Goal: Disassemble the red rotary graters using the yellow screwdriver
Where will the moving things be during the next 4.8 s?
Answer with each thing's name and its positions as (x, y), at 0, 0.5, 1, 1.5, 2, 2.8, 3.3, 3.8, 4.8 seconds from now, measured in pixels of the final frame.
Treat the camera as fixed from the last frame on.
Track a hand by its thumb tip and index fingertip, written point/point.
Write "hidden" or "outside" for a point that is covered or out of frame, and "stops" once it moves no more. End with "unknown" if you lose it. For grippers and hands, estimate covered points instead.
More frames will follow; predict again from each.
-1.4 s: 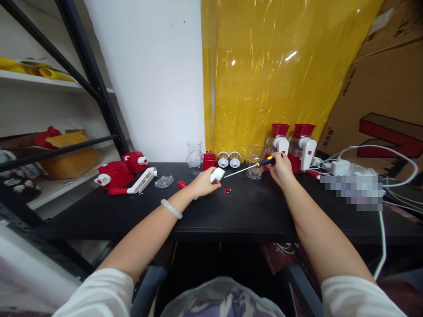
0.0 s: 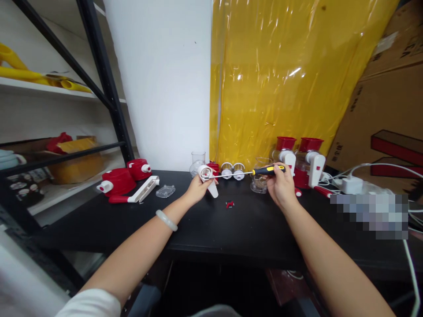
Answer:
yellow and black screwdriver: (254, 173) (251, 171) (250, 171) (250, 172) (250, 172) (253, 176) (251, 177) (248, 177) (251, 181)
white crank handle with red grip: (210, 181) (207, 179) (204, 175) (202, 174) (200, 174) (202, 184) (202, 190) (199, 194) (201, 188)
left hand: (216, 179)/(214, 176) (213, 177)/(211, 178) (211, 176)/(208, 176) (211, 176)/(210, 175) (209, 176)/(203, 169) (206, 186)/(208, 175) (207, 189)/(209, 177) (206, 191)/(209, 186) (206, 188)/(207, 178)
right hand: (275, 166)/(277, 166) (272, 166)/(274, 166) (272, 167)/(274, 166) (272, 166)/(274, 166) (271, 168)/(275, 166) (272, 166)/(271, 176) (271, 168)/(269, 177) (268, 169)/(266, 175) (268, 176)/(268, 185)

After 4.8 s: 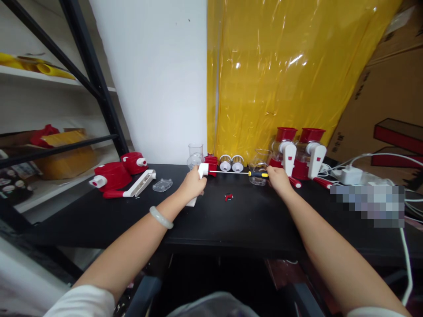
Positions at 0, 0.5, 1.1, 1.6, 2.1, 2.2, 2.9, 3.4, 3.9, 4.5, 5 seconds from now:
left hand: (204, 181)/(204, 172) (202, 185)/(204, 182) (203, 179)/(203, 169) (202, 181)/(204, 171) (203, 180)/(204, 172) (202, 179)/(203, 170) (202, 180)/(202, 173) (204, 180)/(202, 172) (203, 178)/(203, 170) (203, 182)/(202, 173) (203, 184)/(204, 178)
right hand: (268, 168)/(268, 178) (267, 167)/(263, 173) (266, 165)/(269, 175) (266, 163)/(269, 172) (263, 166)/(264, 175) (263, 168)/(263, 179) (269, 166)/(267, 178) (266, 165)/(265, 169) (267, 162)/(267, 173) (267, 164)/(265, 172) (262, 165)/(263, 171)

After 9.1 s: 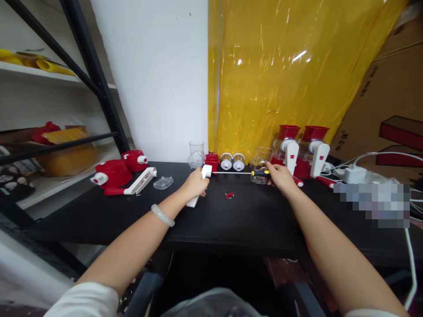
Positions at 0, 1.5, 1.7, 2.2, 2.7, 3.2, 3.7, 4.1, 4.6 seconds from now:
right hand: (266, 163)/(264, 172) (267, 161)/(264, 172) (268, 164)/(267, 177) (263, 163)/(265, 170) (265, 162)/(265, 160) (262, 164)/(264, 174) (263, 163)/(266, 161) (264, 161)/(264, 165) (260, 165)/(263, 176)

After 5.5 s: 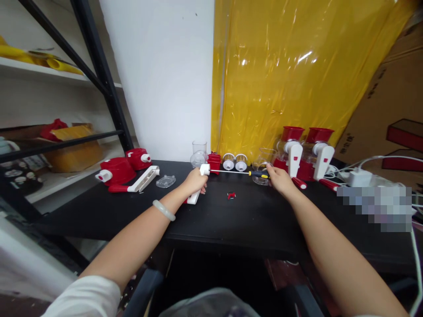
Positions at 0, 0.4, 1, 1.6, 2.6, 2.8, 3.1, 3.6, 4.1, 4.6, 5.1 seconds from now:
right hand: (264, 163)/(265, 176) (262, 164)/(264, 168) (269, 161)/(267, 171) (264, 164)/(265, 164) (260, 166)/(262, 170) (263, 166)/(264, 163) (266, 161)/(260, 167) (260, 166)/(261, 169) (266, 164)/(267, 153) (265, 163)/(264, 163) (268, 161)/(263, 168)

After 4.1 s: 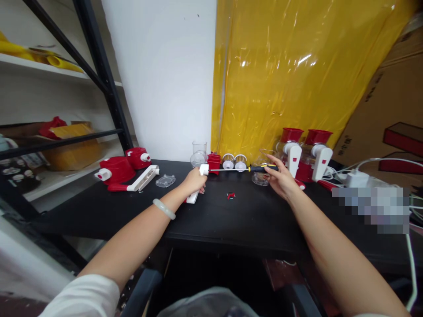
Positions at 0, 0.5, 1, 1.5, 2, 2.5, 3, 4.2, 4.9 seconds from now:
right hand: (266, 165)/(267, 154) (265, 164)/(264, 164) (268, 162)/(262, 169) (264, 167)/(265, 164) (264, 164)/(265, 169) (267, 162)/(265, 170) (266, 169)/(266, 166) (265, 163)/(266, 168) (275, 161)/(271, 162)

